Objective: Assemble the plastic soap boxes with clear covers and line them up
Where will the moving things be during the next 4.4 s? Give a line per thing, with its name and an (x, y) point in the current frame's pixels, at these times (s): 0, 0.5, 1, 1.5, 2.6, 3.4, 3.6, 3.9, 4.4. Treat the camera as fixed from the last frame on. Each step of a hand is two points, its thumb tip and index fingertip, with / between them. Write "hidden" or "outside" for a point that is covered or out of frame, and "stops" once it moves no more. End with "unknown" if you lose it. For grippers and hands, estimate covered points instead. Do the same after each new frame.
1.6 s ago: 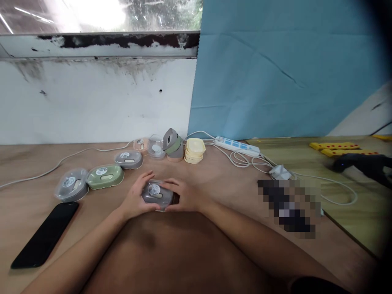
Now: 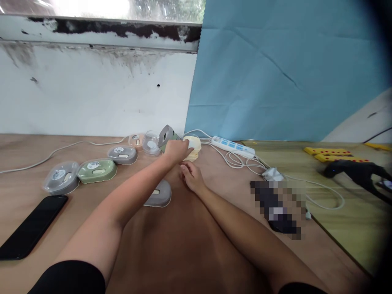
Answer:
grey slotted soap box body: (158, 194) (156, 186) (161, 176) (156, 176) (161, 184) stops
clear soap box cover: (192, 142) (191, 142) (191, 142) (191, 142) (191, 142) (193, 141) (193, 140) (211, 139) (201, 133)
cream soap box tray: hidden hidden (169, 180) (178, 176) (152, 144) (174, 136) (178, 134) (188, 136) (191, 140)
left hand: (193, 148)/(185, 144) (158, 193)/(160, 173) (159, 180)/(159, 165) (153, 168)/(152, 166) (148, 157)/(145, 149) (172, 148)/(170, 140) (175, 146)/(173, 138) (187, 145)/(184, 138) (190, 152)/(193, 139)
right hand: (181, 166)/(178, 167) (160, 200)/(157, 182) (168, 183)/(172, 160) (187, 167)/(177, 160) (169, 178)/(171, 162) (190, 151)/(192, 144) (191, 146)/(191, 145) (212, 143)/(210, 143) (199, 148)/(198, 146)

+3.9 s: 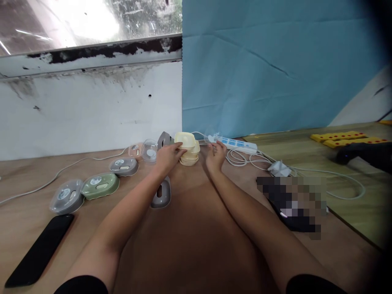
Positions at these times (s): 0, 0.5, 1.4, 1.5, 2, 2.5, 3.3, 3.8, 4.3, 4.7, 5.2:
grey slotted soap box body: (161, 194) (161, 194) (147, 152) (149, 135) (159, 138) (163, 142) stops
clear soap box cover: (208, 141) (196, 137) (134, 152) (145, 154) (147, 151) (148, 150) (148, 150) (148, 150) (148, 150) hidden hidden
green slotted soap box body: (100, 185) (100, 185) (100, 185) (100, 185) (100, 185) (100, 185) (150, 201) (161, 198) (161, 194) (161, 195) (164, 185)
clear soap box cover: (99, 181) (99, 181) (99, 181) (99, 181) (99, 181) (99, 181) (147, 198) (158, 193) (152, 166) (148, 150) (147, 151)
left hand: (184, 150)/(181, 144) (188, 157)/(189, 144) (147, 162)/(146, 154) (149, 161)/(147, 155) (147, 161)/(146, 155) (148, 162)/(144, 153) (149, 215)/(145, 180) (158, 210)/(154, 184) unknown
right hand: (209, 145)/(208, 145) (196, 152)/(195, 150) (160, 172)/(154, 170) (155, 151)/(149, 151) (159, 149)/(159, 151) (150, 166)/(148, 168) (158, 214)/(155, 184) (164, 217)/(164, 174) (163, 210)/(159, 182) (164, 215)/(160, 186) (165, 193)/(165, 187)

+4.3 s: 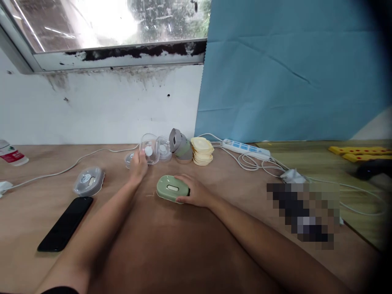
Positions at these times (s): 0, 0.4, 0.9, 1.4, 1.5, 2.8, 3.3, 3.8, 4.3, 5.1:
green slotted soap box body: (173, 189) (173, 189) (177, 180) (176, 182) (176, 179) (172, 176) (190, 165) (194, 167) (189, 167) (182, 168)
clear soap box cover: (167, 161) (164, 146) stops
cream soap box tray: hidden hidden hidden hidden hidden (169, 180) (162, 169) (167, 169) (163, 169) (162, 168)
right hand: (175, 203)/(173, 177) (177, 207)/(173, 180) (179, 187)/(179, 181) (178, 195)/(177, 175) (180, 189)/(177, 179) (184, 186)/(176, 178) (209, 162)/(196, 162) (215, 159)/(197, 157) (203, 163)/(197, 161) (188, 170)/(197, 160)

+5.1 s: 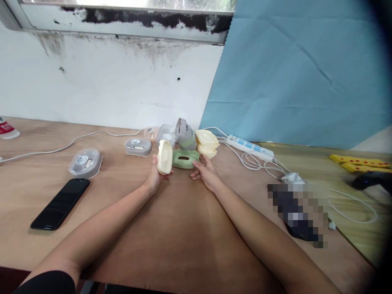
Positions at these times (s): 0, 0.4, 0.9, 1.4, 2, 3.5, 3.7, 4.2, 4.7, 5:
cream soap box tray: (165, 157) (164, 156) (190, 149) (217, 126) (208, 136) (206, 139) (206, 139) (208, 141) (205, 137) (206, 137)
left hand: (154, 153)/(169, 157) (162, 159)/(165, 154) (183, 175)/(173, 154) (184, 178)/(184, 169) (185, 179)/(185, 175) stops
right hand: (192, 162)/(201, 153) (187, 170)/(191, 158) (193, 165)/(194, 167) (221, 136)/(224, 132) (214, 132)/(218, 131) (204, 149)/(209, 139) (204, 150)/(209, 140) (208, 152)/(213, 142) (201, 146)/(206, 138) (202, 146)/(209, 136)

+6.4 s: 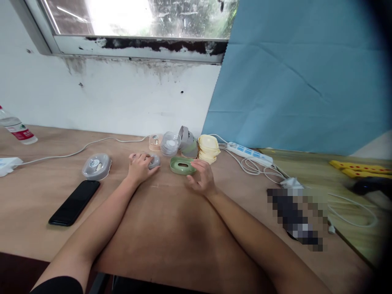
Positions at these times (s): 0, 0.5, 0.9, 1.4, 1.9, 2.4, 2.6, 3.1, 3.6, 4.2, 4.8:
grey slotted soap box body: (149, 162) (153, 164) (170, 173) (189, 160) (192, 157) (190, 156) (190, 156) (175, 170) (171, 170) stops
clear soap box cover: (147, 158) (153, 161) (165, 171) (162, 173) (153, 160) (159, 160) (165, 163) (168, 162) stops
cream soap box tray: hidden hidden (176, 173) (193, 159) (195, 156) (194, 155) (194, 155) (182, 167) (183, 165) (217, 156) (219, 173)
left hand: (158, 166)/(154, 158) (158, 168)/(151, 156) (165, 174)/(164, 163) (156, 168)/(155, 160) (157, 158)/(143, 151) (160, 163)/(150, 152) (162, 167)/(153, 154) (180, 183)/(175, 163) (182, 184)/(179, 171) (180, 182)/(178, 172) (179, 181)/(177, 171)
right hand: (188, 176)/(189, 166) (175, 191)/(175, 174) (170, 194)/(172, 168) (197, 174)/(191, 161) (198, 168)/(195, 158) (197, 167)/(194, 158) (197, 167)/(193, 158) (186, 183)/(182, 165) (193, 178)/(183, 167) (230, 159)/(226, 158) (234, 170)/(230, 172)

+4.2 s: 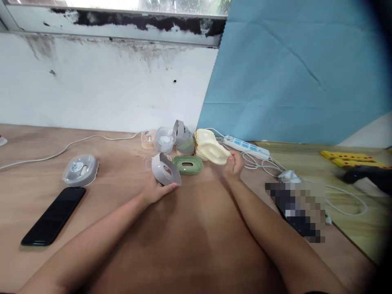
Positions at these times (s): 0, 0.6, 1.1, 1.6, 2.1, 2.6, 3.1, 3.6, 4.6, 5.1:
grey slotted soap box body: (166, 170) (165, 170) (154, 164) (150, 155) (159, 149) (188, 161) stops
cream soap box tray: (215, 153) (217, 170) (216, 171) (214, 169) (214, 169) (235, 167) stops
peach soap box with clear cover: (148, 139) (148, 139) (148, 139) (148, 139) (148, 139) (148, 139) (148, 139) (148, 139) (141, 139) (127, 161)
left hand: (176, 184)/(173, 172) (175, 183)/(173, 171) (167, 172)/(163, 163) (160, 163)/(133, 146) (157, 154)/(140, 144) (186, 167)/(174, 149) (182, 170)/(177, 154) (181, 167)/(180, 155) (146, 144)/(136, 138) (131, 167)/(118, 155)
right hand: (229, 156)/(224, 154) (232, 167)/(228, 169) (211, 168)/(213, 166) (213, 164)/(217, 162) (213, 164)/(215, 162) (201, 168)/(201, 162) (201, 168)/(199, 163) (201, 169)/(199, 162) (205, 166)/(202, 161) (207, 166)/(205, 163)

